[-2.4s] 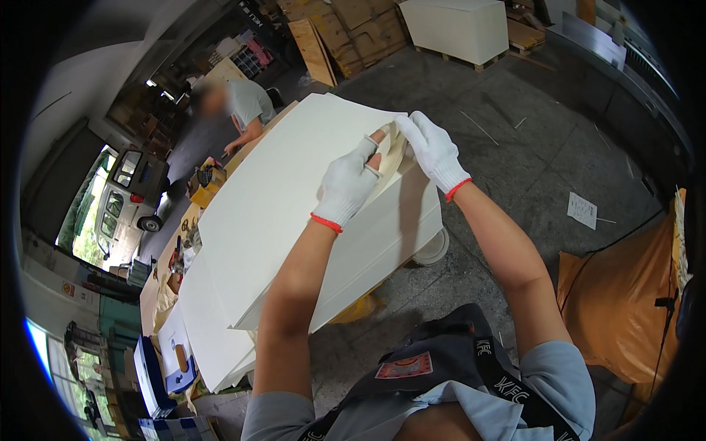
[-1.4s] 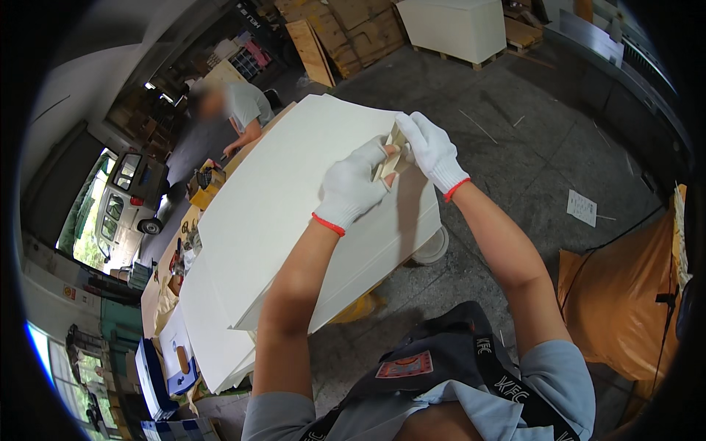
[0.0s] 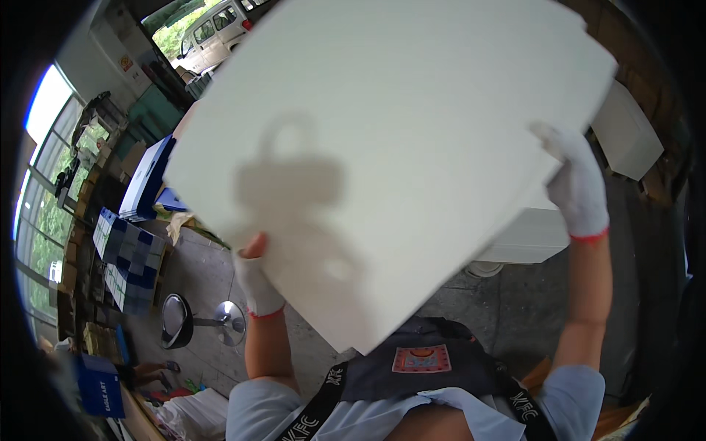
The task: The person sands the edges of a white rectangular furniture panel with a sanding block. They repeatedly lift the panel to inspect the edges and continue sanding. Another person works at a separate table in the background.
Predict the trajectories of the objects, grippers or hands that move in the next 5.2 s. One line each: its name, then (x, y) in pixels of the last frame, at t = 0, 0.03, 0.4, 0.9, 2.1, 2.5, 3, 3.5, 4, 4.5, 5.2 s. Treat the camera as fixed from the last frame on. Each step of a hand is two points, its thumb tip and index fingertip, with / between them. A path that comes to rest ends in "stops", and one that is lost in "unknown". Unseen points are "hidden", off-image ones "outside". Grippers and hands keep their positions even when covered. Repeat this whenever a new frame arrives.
batch of large white sheets: (386, 149) (367, 136) (254, 126) (289, 163) (349, 164) stops
batch of large white sheets: (475, 144) (475, 144) (475, 144) (475, 144) (473, 129) (478, 132) (479, 133) (477, 132) (479, 132) (479, 133) (484, 136)
left hand: (269, 234)/(275, 212) (248, 232)/(258, 211) (229, 219)/(234, 207) (240, 226)/(239, 225) (562, 185)/(565, 173) (564, 191)/(565, 167) (566, 186)/(569, 169) (567, 182)/(572, 166) (570, 195)/(572, 174) (569, 190)/(573, 177) (570, 202)/(584, 186)
right hand: (553, 164)/(543, 137) (529, 154)/(519, 124) (293, 202)/(302, 199) (341, 243)/(331, 250) (597, 165)/(588, 183) (602, 173)/(586, 181) (602, 173)/(586, 183) (601, 173)/(587, 185) (601, 173)/(587, 185) (601, 173)/(586, 186) (606, 187)/(598, 201)

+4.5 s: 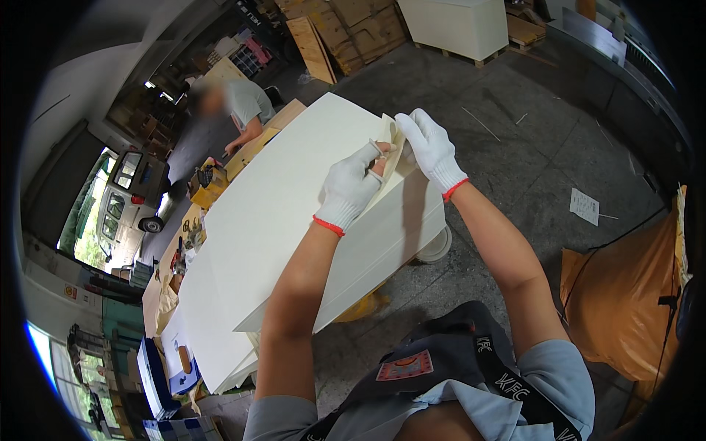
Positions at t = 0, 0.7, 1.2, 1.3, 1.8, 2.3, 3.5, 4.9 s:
batch of large white sheets: (287, 196) (290, 196) (290, 196) (291, 194) (291, 193) (291, 194) (293, 193) (280, 214)
left hand: (385, 165)/(384, 147) (395, 174)/(396, 145) (384, 150)/(377, 132) (384, 151)/(377, 133) (390, 166)/(380, 146) (392, 168)/(387, 146) (388, 163)/(389, 146) (311, 298)/(325, 289)
right hand: (400, 116)/(407, 136) (423, 117)/(436, 131) (401, 149)/(423, 141) (395, 138)/(410, 134) (400, 117)/(404, 133) (401, 117)/(406, 133) (402, 119)/(406, 131) (337, 208)/(332, 207)

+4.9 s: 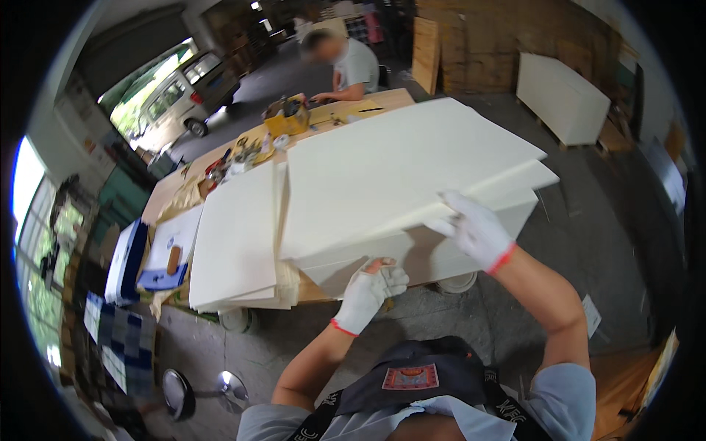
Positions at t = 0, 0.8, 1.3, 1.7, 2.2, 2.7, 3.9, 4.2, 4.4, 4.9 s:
batch of large white sheets: (397, 173) (224, 195) (230, 235) (239, 231) stops
left hand: (378, 262)/(392, 261) (197, 295)/(203, 277) (239, 284)/(240, 283) (218, 292)/(200, 286) (477, 183)/(483, 170) (489, 188)/(493, 174) (500, 196)/(495, 173) (492, 182)/(495, 169) (496, 193)/(495, 177) (499, 192)/(498, 172)
right hand: (455, 197)/(443, 194) (302, 219)/(293, 187) (268, 259)/(280, 265) (333, 332)/(331, 331) (530, 185)/(538, 197) (519, 156)/(519, 178) (527, 161)/(518, 176) stops

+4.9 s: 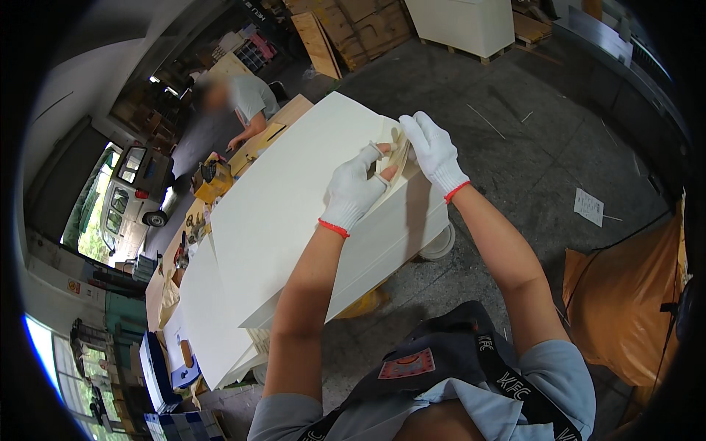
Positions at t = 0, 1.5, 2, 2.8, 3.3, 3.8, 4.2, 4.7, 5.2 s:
batch of large white sheets: (292, 194) (296, 190) (294, 192) (297, 192) (297, 191) (290, 195) (291, 205) (332, 257) (159, 307)
left hand: (391, 167)/(383, 146) (395, 167)/(385, 144) (389, 159)/(382, 136) (389, 163)/(388, 146) (391, 162)/(392, 145) (391, 172)/(391, 143) (332, 291)/(339, 283) (296, 319)/(300, 304) (191, 381)/(187, 366)
right hand: (404, 118)/(410, 135) (406, 120)/(405, 128) (407, 122)/(405, 129) (408, 123)/(410, 136) (408, 121)/(408, 135) (406, 131)/(398, 137) (337, 200)/(331, 202) (462, 182)/(448, 181) (209, 307)/(193, 283)

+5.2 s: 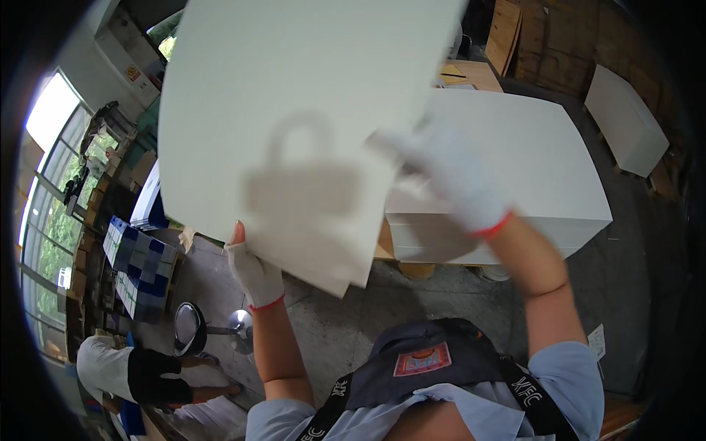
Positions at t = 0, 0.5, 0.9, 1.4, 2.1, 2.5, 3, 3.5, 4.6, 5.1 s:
batch of large white sheets: (303, 116) (292, 170) (301, 170) stops
batch of large white sheets: (518, 152) (518, 152) (518, 152) (518, 152) (554, 156) (558, 158) stops
left hand: (243, 225)/(250, 205) (275, 226)/(276, 224) (266, 236)/(249, 227) (562, 186)/(570, 177) (570, 193)/(572, 176) (576, 188)/(578, 172) (575, 194)/(576, 177) (574, 202)/(575, 182) (576, 196)/(579, 184) (575, 203)/(578, 183)
right hand: (398, 165)/(391, 126) (326, 205)/(334, 217) (394, 287)/(386, 286) (599, 199)/(601, 211) (605, 175)/(592, 189) (605, 176)/(592, 190) (605, 176)/(592, 189) (604, 177)/(592, 189) stops

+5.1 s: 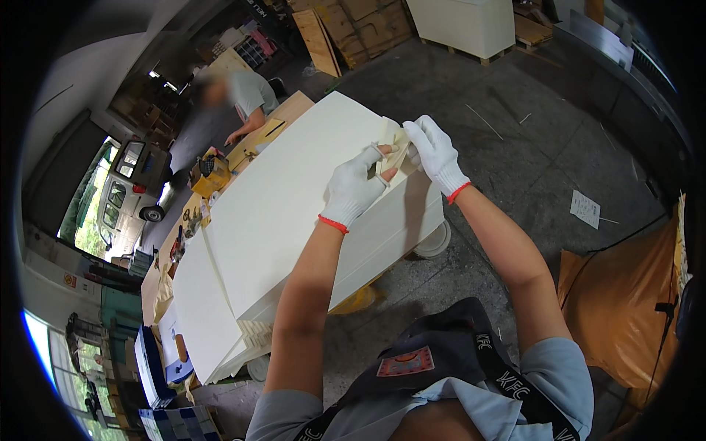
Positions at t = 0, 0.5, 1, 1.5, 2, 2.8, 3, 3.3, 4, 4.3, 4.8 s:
batch of large white sheets: (291, 190) (296, 190) (295, 187) (294, 187) (294, 188) (295, 187) (295, 187) (295, 187) (296, 190) (300, 212) (294, 261)
left hand: (392, 173)/(385, 150) (387, 167)/(386, 144) (390, 167)/(383, 146) (387, 163)/(382, 143) (394, 170)/(385, 150) (396, 170)/(388, 150) (396, 169)/(389, 149) (389, 164)/(390, 149) (356, 229)/(349, 218) (308, 298)/(321, 286) (264, 337)/(263, 324)
right hand: (407, 123)/(411, 141) (412, 158)/(434, 151) (403, 124)/(408, 140) (405, 124)/(408, 140) (407, 125)/(409, 139) (407, 124)/(410, 140) (408, 124)/(412, 140) (406, 124)/(411, 141) (355, 175)/(352, 177) (372, 196)/(361, 195) (400, 159)/(386, 149)

